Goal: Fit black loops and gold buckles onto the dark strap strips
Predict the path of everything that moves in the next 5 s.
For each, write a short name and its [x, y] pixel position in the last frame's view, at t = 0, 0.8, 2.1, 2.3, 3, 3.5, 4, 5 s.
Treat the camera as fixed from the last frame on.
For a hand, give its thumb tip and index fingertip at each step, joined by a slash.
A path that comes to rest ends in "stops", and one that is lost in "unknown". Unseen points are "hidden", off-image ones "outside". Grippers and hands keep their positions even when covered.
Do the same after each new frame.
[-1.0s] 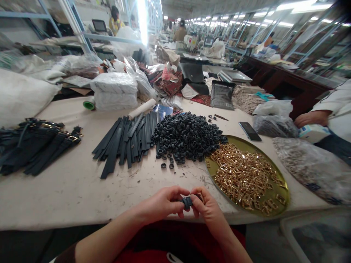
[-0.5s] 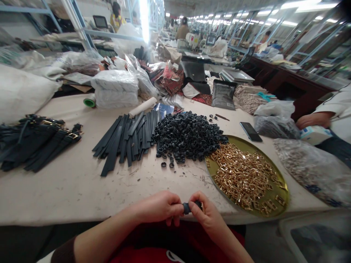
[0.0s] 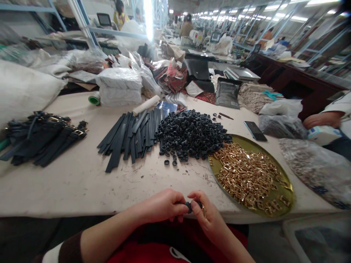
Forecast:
dark strap with gold buckle: [189, 207] [188, 212] [158, 185] stops
dark strap strip: hidden hidden [182, 170] [175, 200] [176, 206] [179, 174] [170, 197] [183, 184]
small black loop: hidden hidden hidden hidden hidden hidden [193, 156] [198, 179]
left hand: [187, 210]/[184, 221] [187, 211]/[183, 220] [165, 164]/[163, 162] [180, 178]/[176, 179] [179, 183]/[179, 182] [161, 164]/[160, 164] [184, 186]/[188, 185] [179, 187]/[179, 196]
right hand: [193, 203]/[189, 199] [193, 205]/[187, 199] [201, 185]/[206, 174] [182, 195]/[181, 202] [201, 160]/[201, 162] [200, 178]/[192, 184] [192, 159]/[193, 157] [199, 179]/[198, 172]

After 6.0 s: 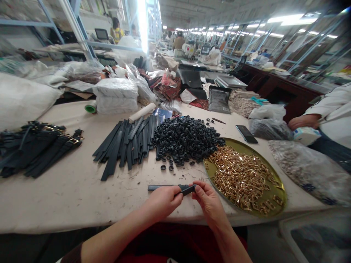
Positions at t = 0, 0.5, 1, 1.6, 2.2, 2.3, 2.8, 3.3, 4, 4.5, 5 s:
dark strap strip: [182, 192] [187, 189] [179, 184] [182, 183] [165, 187] [166, 187] [171, 186] [177, 188] [180, 195] [182, 196] [181, 198]
gold buckle: hidden hidden hidden [189, 186] [186, 175] [186, 174] [183, 181] [187, 188] [187, 192] [184, 195] [183, 196]
left hand: [182, 194]/[180, 202] [188, 193]/[191, 185] [181, 187]/[183, 189] [184, 183]/[185, 189] [172, 179]/[174, 182] [173, 180]/[174, 184] [183, 183]/[181, 187] [182, 188]/[183, 193] [185, 198]/[185, 205] [186, 200]/[185, 204] [185, 201]/[183, 204]
right hand: [196, 187]/[195, 183] [194, 189]/[193, 186] [209, 166]/[207, 164] [193, 181]/[193, 175] [187, 176]/[186, 173] [186, 176]/[186, 174] [185, 180]/[186, 175] [189, 186]/[190, 181] [190, 189]/[191, 191] [191, 191]/[188, 198] [190, 191]/[187, 199]

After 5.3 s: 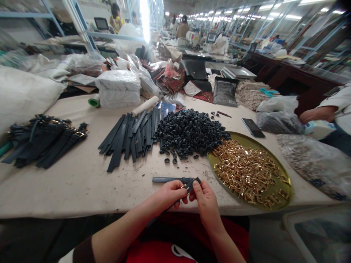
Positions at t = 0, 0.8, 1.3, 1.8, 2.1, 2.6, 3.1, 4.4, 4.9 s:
dark strap strip: [185, 188] [186, 190] [172, 181] [182, 176] [183, 174] [188, 183] [190, 184] [193, 202] [190, 208]
gold buckle: [185, 187] [185, 187] hidden hidden hidden hidden [189, 183] [208, 203] [205, 204]
small black loop: hidden [194, 156] [194, 155] [195, 166] [195, 171] [193, 183] [194, 186] [194, 203] hidden
left hand: [188, 192]/[186, 195] [190, 194]/[183, 198] [183, 172]/[183, 177] [186, 174]/[185, 180] [187, 174]/[186, 181] [190, 186]/[189, 193] [189, 187]/[192, 180] [193, 207]/[197, 200] [191, 213]/[199, 206]
right hand: [195, 182]/[192, 189] [187, 189]/[190, 192] [197, 157]/[195, 158] [194, 168]/[195, 168] [195, 172]/[194, 174] [196, 183]/[195, 181] [203, 181]/[194, 182] [198, 199]/[197, 201] [195, 208]/[192, 208]

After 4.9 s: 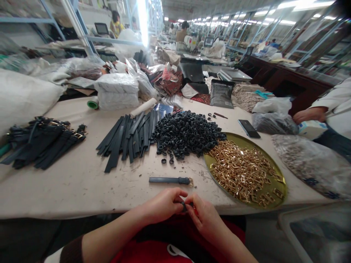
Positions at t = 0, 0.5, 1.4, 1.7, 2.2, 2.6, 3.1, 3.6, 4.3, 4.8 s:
dark strap strip: [184, 206] [187, 201] [186, 203] [187, 201] [186, 198] [181, 197] [180, 205] [165, 188] [166, 188] [164, 185]
dark strap strip: hidden hidden hidden hidden hidden hidden hidden hidden [147, 143] [185, 183]
left hand: [184, 211]/[193, 204] [184, 203]/[189, 192] [188, 208]/[183, 218] [188, 206]/[186, 214] [185, 200]/[179, 211] [177, 197]/[174, 210] [180, 201]/[176, 215] [164, 165]/[163, 166] [143, 163]/[144, 150] [180, 210]/[184, 187]
right hand: [188, 206]/[186, 207] [191, 201]/[187, 194] [191, 202]/[187, 197] [191, 201]/[187, 195] [193, 196]/[188, 190] [189, 193]/[184, 189] [185, 199]/[181, 195] [177, 182]/[177, 175] [188, 179]/[184, 175] [185, 181]/[185, 189]

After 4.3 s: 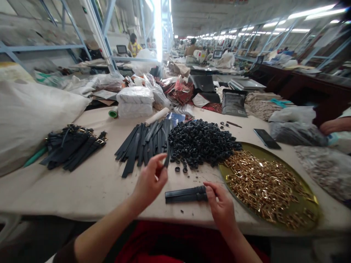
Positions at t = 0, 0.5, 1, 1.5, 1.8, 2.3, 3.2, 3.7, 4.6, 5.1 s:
dark strap strip: [167, 152] [204, 194] [219, 220] [192, 210] [198, 214] [215, 252] [190, 187] [198, 194] [208, 194] [204, 186]
small black loop: hidden hidden hidden hidden hidden hidden [206, 182] [210, 190] hidden hidden
left hand: [164, 171]/[165, 159] [201, 224]/[203, 199] [195, 195]/[203, 190] [198, 208]/[205, 221] [202, 213]/[212, 221] [208, 222]/[215, 223] [192, 189]/[194, 193] [197, 196]/[194, 203] [209, 196]/[206, 204] [213, 191]/[208, 193]
right hand: [208, 190]/[202, 186] [205, 193]/[205, 200] [208, 199]/[213, 215] [206, 191]/[203, 187] [209, 192]/[206, 187] [196, 195]/[192, 192] [209, 178]/[208, 183] [213, 192]/[211, 187] [235, 177]/[236, 178] [215, 193]/[214, 194]

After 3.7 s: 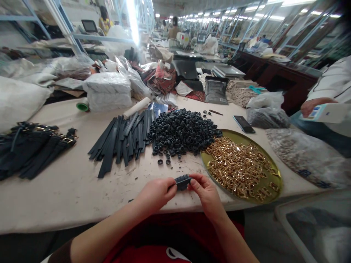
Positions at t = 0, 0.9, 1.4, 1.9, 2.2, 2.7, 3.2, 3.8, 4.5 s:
dark strap strip: [177, 185] [185, 184] [182, 177] [179, 181] [181, 185] [180, 193] [180, 191] [183, 192] [178, 185]
gold buckle: hidden hidden [192, 181] [187, 185] [192, 178] [185, 188] [180, 189] [183, 190] [178, 181]
left hand: [175, 188]/[173, 195] [186, 186]/[183, 194] [190, 180]/[186, 182] [185, 184]/[181, 187] [183, 188]/[182, 194] [184, 194]/[185, 198] [185, 193]/[183, 199] [185, 195]/[184, 201] [183, 190]/[182, 182]
right hand: [191, 181]/[190, 177] [213, 163]/[214, 164] [190, 183]/[191, 183] [187, 185]/[187, 182] [195, 180]/[196, 175] [188, 188]/[189, 189] [188, 189]/[185, 189] [185, 193]/[185, 192] [185, 187]/[184, 189]

